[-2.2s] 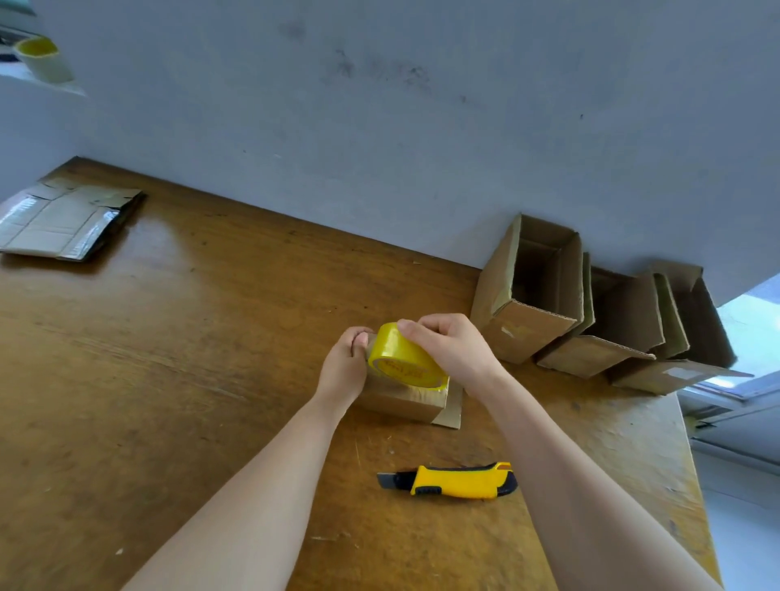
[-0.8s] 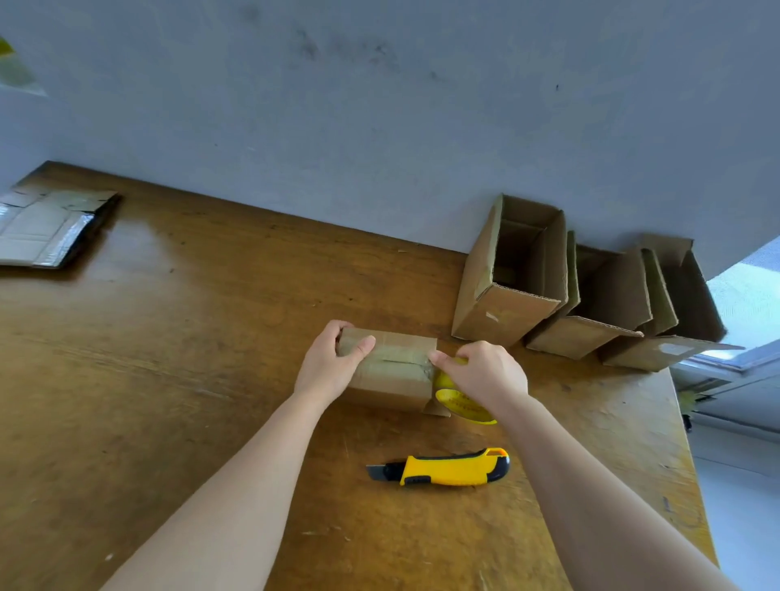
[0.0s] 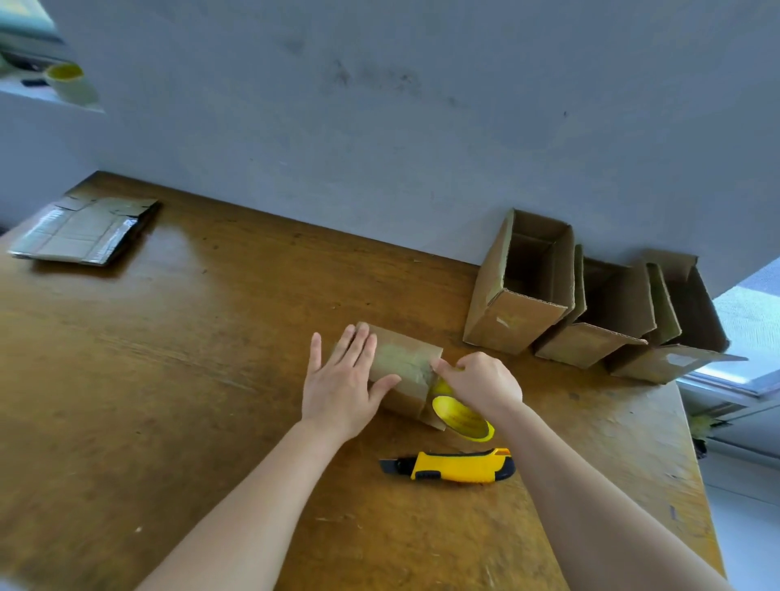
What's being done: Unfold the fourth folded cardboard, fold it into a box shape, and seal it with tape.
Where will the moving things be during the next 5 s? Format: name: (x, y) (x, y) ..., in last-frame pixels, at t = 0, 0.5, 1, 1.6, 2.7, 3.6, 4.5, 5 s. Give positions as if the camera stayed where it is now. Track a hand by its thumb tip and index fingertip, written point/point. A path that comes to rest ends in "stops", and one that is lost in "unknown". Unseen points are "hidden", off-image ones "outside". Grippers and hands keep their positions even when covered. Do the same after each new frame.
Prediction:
small narrow cardboard box: (396, 369) (344, 348) (341, 353) (341, 351) (327, 353) stops
yellow tape roll: (462, 412) (368, 418) (380, 450) (374, 433) (343, 432) (345, 435) (331, 451) (329, 449)
yellow and black utility knife: (451, 465) (451, 465) (451, 465) (451, 465) (441, 451) (400, 394) (406, 455) (404, 449)
left hand: (396, 371)/(372, 331) (353, 341)/(351, 311) (367, 372)/(349, 309) (345, 347)/(316, 316) (338, 388)/(338, 384) (339, 394)/(334, 393) (337, 404)/(333, 401) (333, 394)/(324, 393)
right hand: (433, 355)/(452, 377) (364, 404)/(359, 411) (363, 396)/(374, 423) (354, 411)/(360, 408) (433, 455)/(437, 427) (347, 383)/(382, 385) (369, 415)/(393, 382) (324, 389)/(324, 355)

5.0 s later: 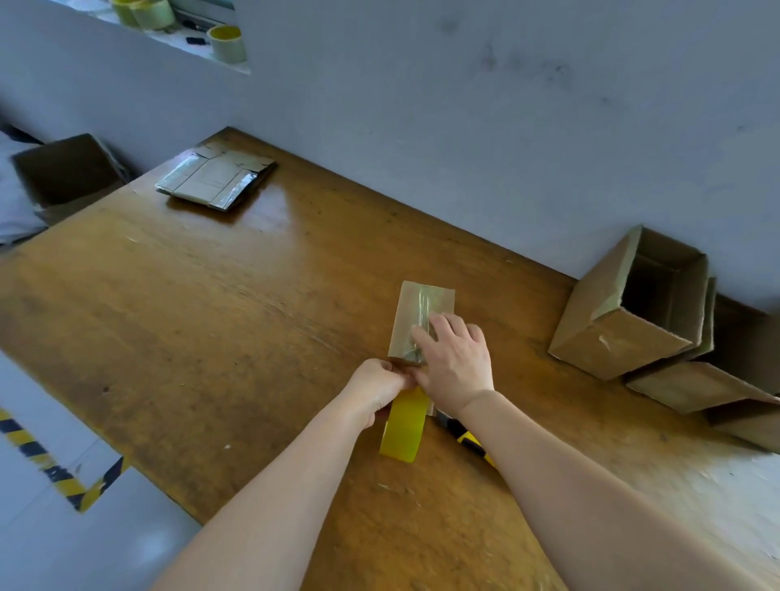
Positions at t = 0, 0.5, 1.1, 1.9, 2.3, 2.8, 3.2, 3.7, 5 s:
small narrow cardboard box: (419, 333) (422, 334) (420, 339) (420, 337) (421, 339) (416, 322) (412, 324) (399, 329) (544, 279)
yellow tape roll: (403, 423) (390, 435) (381, 433) (384, 444) stops
left hand: (418, 372)/(405, 369) (420, 398)/(414, 389) (416, 472)/(426, 409) (417, 367)/(409, 310) (419, 382)/(406, 311) (412, 352)/(383, 297) (398, 356)/(382, 336) (389, 350)/(375, 373) (523, 281)/(526, 251)
right hand: (409, 366)/(415, 333) (420, 366)/(415, 326) (423, 366)/(414, 319) (427, 372)/(428, 330) (422, 380)/(428, 327) (474, 347)/(474, 340) (452, 349)/(446, 345) (427, 364)/(421, 339) (559, 290)/(567, 282)

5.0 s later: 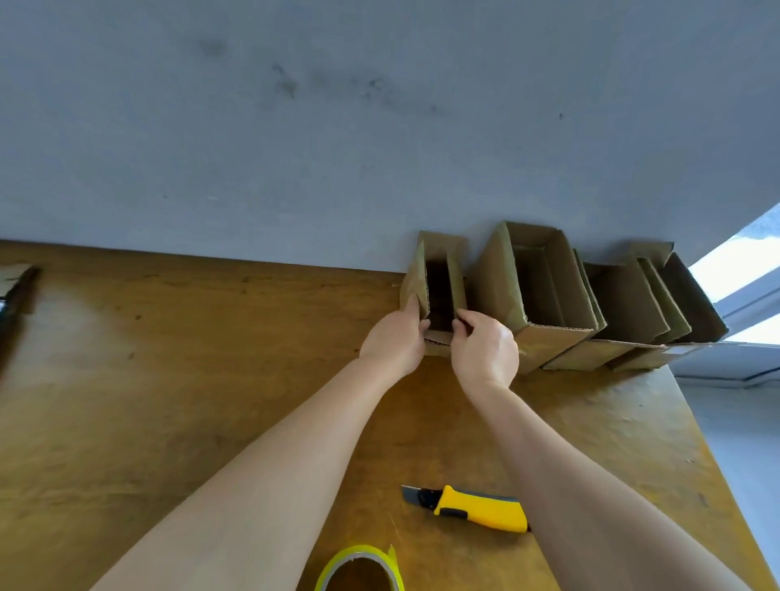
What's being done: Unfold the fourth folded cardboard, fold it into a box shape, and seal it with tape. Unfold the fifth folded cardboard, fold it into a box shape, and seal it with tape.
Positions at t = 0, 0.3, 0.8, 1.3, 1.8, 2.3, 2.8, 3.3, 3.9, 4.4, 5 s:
small folding cardboard box with old tape: (12, 292) (12, 292) (12, 292) (12, 292) (12, 292) (12, 292) (13, 326) (25, 381) (107, 423) (233, 454) (407, 437)
left hand: (425, 320)/(413, 283) (422, 328)/(414, 303) (253, 441)/(236, 404) outside outside outside outside outside outside outside (356, 583)/(317, 517)
right hand: (463, 319)/(465, 304) (459, 322)/(462, 303) (366, 413)/(367, 362) outside/(61, 525) outside outside outside outside (22, 552)/(65, 524) outside (468, 570)/(471, 552)

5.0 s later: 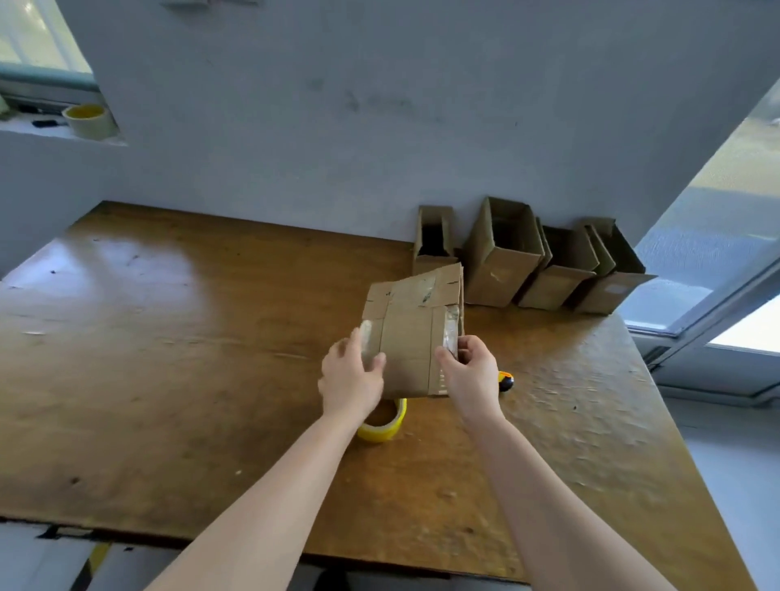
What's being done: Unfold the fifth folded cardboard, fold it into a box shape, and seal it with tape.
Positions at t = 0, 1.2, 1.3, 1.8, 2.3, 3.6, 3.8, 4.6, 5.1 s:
small folding cardboard box with old tape: (413, 333) (441, 281) (444, 278) (409, 302) (400, 308) (393, 323) (384, 327) (384, 325) (401, 316)
yellow tape roll: (380, 418) (380, 418) (380, 418) (380, 418) (380, 418) (380, 418) (380, 418) (375, 410) (388, 324)
left hand: (377, 348)/(356, 324) (416, 280)/(409, 297) (413, 280)/(412, 296) (378, 282)/(381, 285) (366, 287)/(376, 286) (366, 311)/(370, 302) (350, 320)/(359, 310) (368, 377)/(375, 370) (371, 312)/(374, 309)
right hand: (441, 346)/(443, 341) (448, 278)/(481, 252) (450, 277)/(479, 254) (449, 289)/(451, 281) (417, 301)/(424, 286) (419, 320)/(409, 305) (409, 325)/(391, 310) (394, 328)/(386, 306) (400, 332)/(388, 319)

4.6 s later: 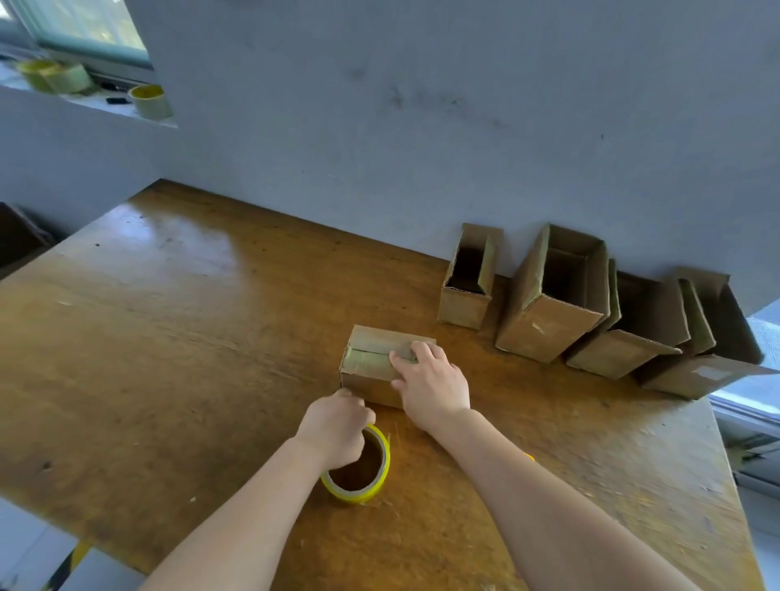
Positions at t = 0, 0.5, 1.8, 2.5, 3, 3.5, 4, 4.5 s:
small folding cardboard box with old tape: (384, 366) (406, 360) (382, 376) stops
yellow tape roll: (356, 463) (383, 371) (385, 331) (405, 347) (384, 346) stops
left hand: (356, 422)/(369, 413) (368, 351)/(373, 347) (359, 322)/(360, 334) (333, 327)/(337, 343) (319, 336)/(323, 350) (335, 355)/(321, 370) (337, 333)/(351, 340) (343, 336)/(363, 332)
right hand: (394, 373)/(392, 343) (400, 379)/(392, 360) (368, 349)/(381, 318) (390, 311)/(420, 338) (354, 312)/(375, 313) (356, 313)/(377, 319) (357, 313)/(377, 325) (377, 315)/(385, 337)

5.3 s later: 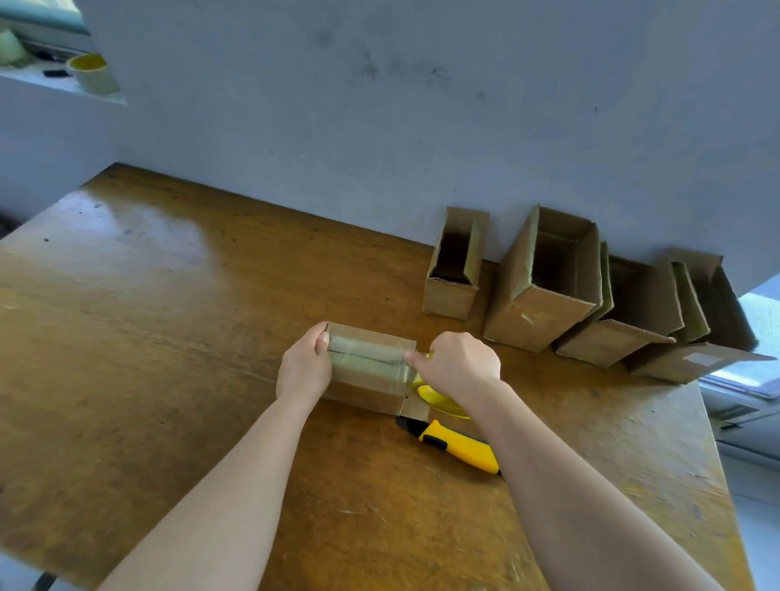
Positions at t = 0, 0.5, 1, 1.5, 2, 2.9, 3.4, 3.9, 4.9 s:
small folding cardboard box with old tape: (369, 368) (368, 369) (356, 367) (353, 360) (320, 356) stops
yellow tape roll: (446, 390) (444, 401) (440, 404) (404, 415) (349, 435) (353, 441) (358, 449) (355, 446) (332, 471)
yellow and black utility knife: (458, 446) (458, 446) (458, 446) (458, 446) (458, 446) (458, 446) (458, 446) (461, 459) (403, 421)
left hand: (321, 331)/(320, 319) (348, 337)/(326, 329) (415, 386)/(402, 346) (345, 349)/(337, 314) (333, 352)/(321, 314) (338, 380)/(314, 323) (328, 407)/(336, 414) (337, 413)/(332, 406) (329, 423)/(329, 420)
right hand: (409, 345)/(435, 365) (407, 349)/(431, 369) (407, 354)/(430, 378) (391, 371)/(398, 398) (334, 404)/(340, 423) (324, 405)/(338, 402) (326, 419)/(331, 421) (447, 448)/(442, 421) (353, 398)/(379, 406)

